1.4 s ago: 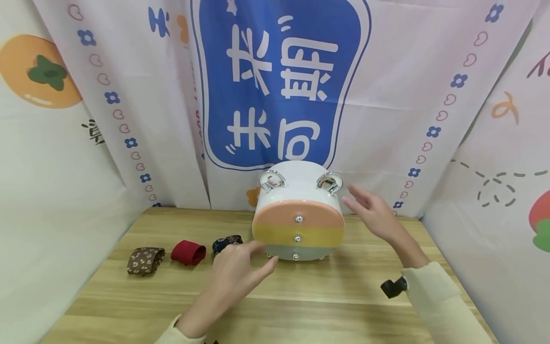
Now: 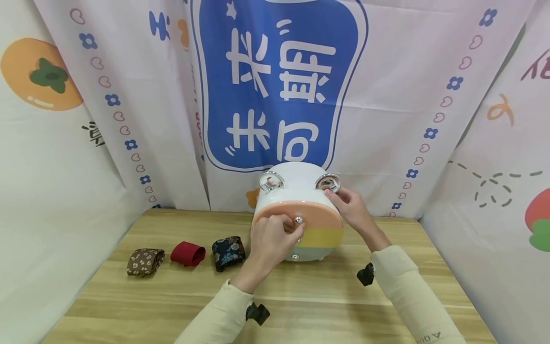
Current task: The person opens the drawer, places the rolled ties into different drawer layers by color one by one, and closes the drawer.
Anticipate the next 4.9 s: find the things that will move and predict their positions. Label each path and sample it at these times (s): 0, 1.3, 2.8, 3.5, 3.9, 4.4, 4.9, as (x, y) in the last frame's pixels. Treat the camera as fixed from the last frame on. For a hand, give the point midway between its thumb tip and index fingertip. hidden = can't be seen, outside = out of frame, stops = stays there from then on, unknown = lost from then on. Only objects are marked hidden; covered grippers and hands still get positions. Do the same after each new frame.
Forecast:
peach pink drawer: (299, 215) (299, 221) (299, 241) stops
left hand: (293, 228) (293, 236) (295, 262) (297, 271) (287, 279) (236, 281) (188, 252)

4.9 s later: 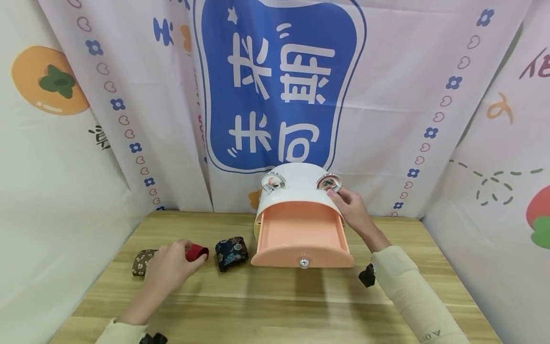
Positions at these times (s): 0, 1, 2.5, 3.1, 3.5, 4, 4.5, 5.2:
red rolled tie: (195, 252) (195, 251) (207, 243) (225, 227) (243, 216) (267, 213) (282, 219) (295, 226)
left hand: (192, 252) (186, 256) (199, 241) (217, 223) (235, 214) (259, 211) (275, 216) (288, 224)

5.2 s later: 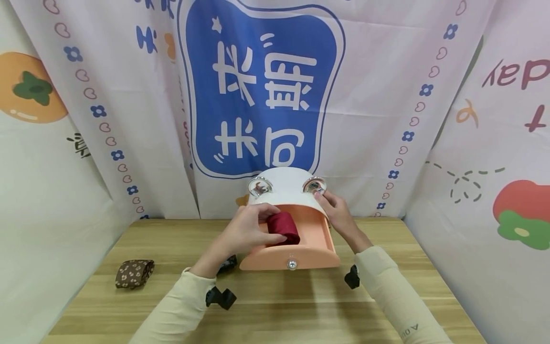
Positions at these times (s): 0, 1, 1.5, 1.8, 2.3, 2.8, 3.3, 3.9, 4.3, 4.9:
left hand: (276, 227) (278, 225) (267, 234) (262, 247) (256, 269) (268, 278) (279, 275) (284, 272) (284, 268) (282, 256)

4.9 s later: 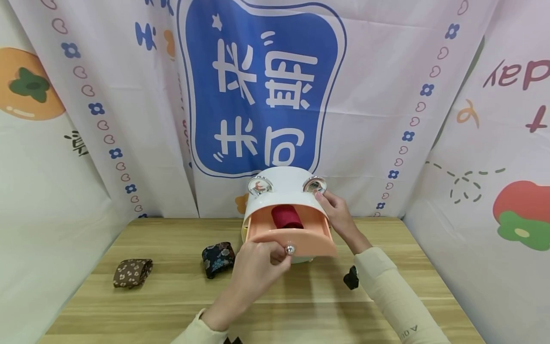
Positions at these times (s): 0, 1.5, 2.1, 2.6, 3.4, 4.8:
peach pink drawer: (290, 238) (289, 219) stops
left hand: (282, 256) (281, 232) (279, 230) (276, 246) (276, 252) (279, 252)

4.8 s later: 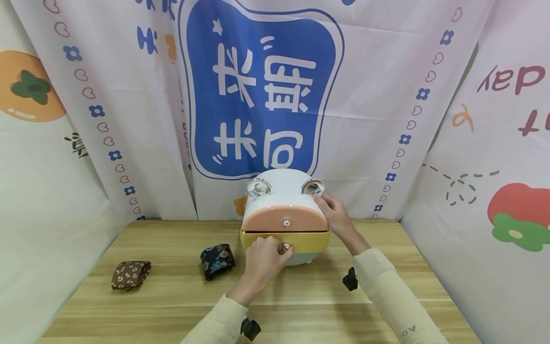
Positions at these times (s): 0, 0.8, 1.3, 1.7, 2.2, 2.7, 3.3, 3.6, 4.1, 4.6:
yellow drawer: (289, 242) (287, 247) (287, 250) (286, 253) (286, 257) (287, 259) stops
left hand: (278, 253) (278, 262) (278, 270) (278, 275) (278, 281) (278, 284) (278, 288) stops

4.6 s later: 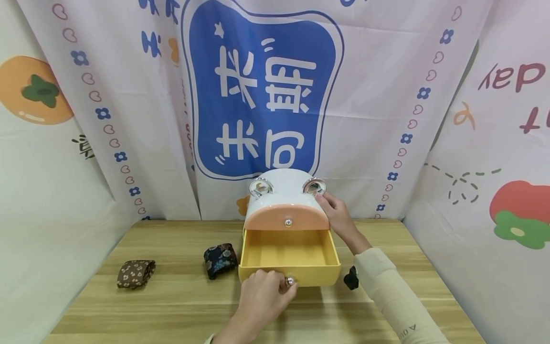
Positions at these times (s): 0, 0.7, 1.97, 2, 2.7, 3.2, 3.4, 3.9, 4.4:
left hand: (282, 290) (281, 291) (204, 249) (203, 248) (148, 257) (129, 272) (129, 276) (132, 279) (129, 276)

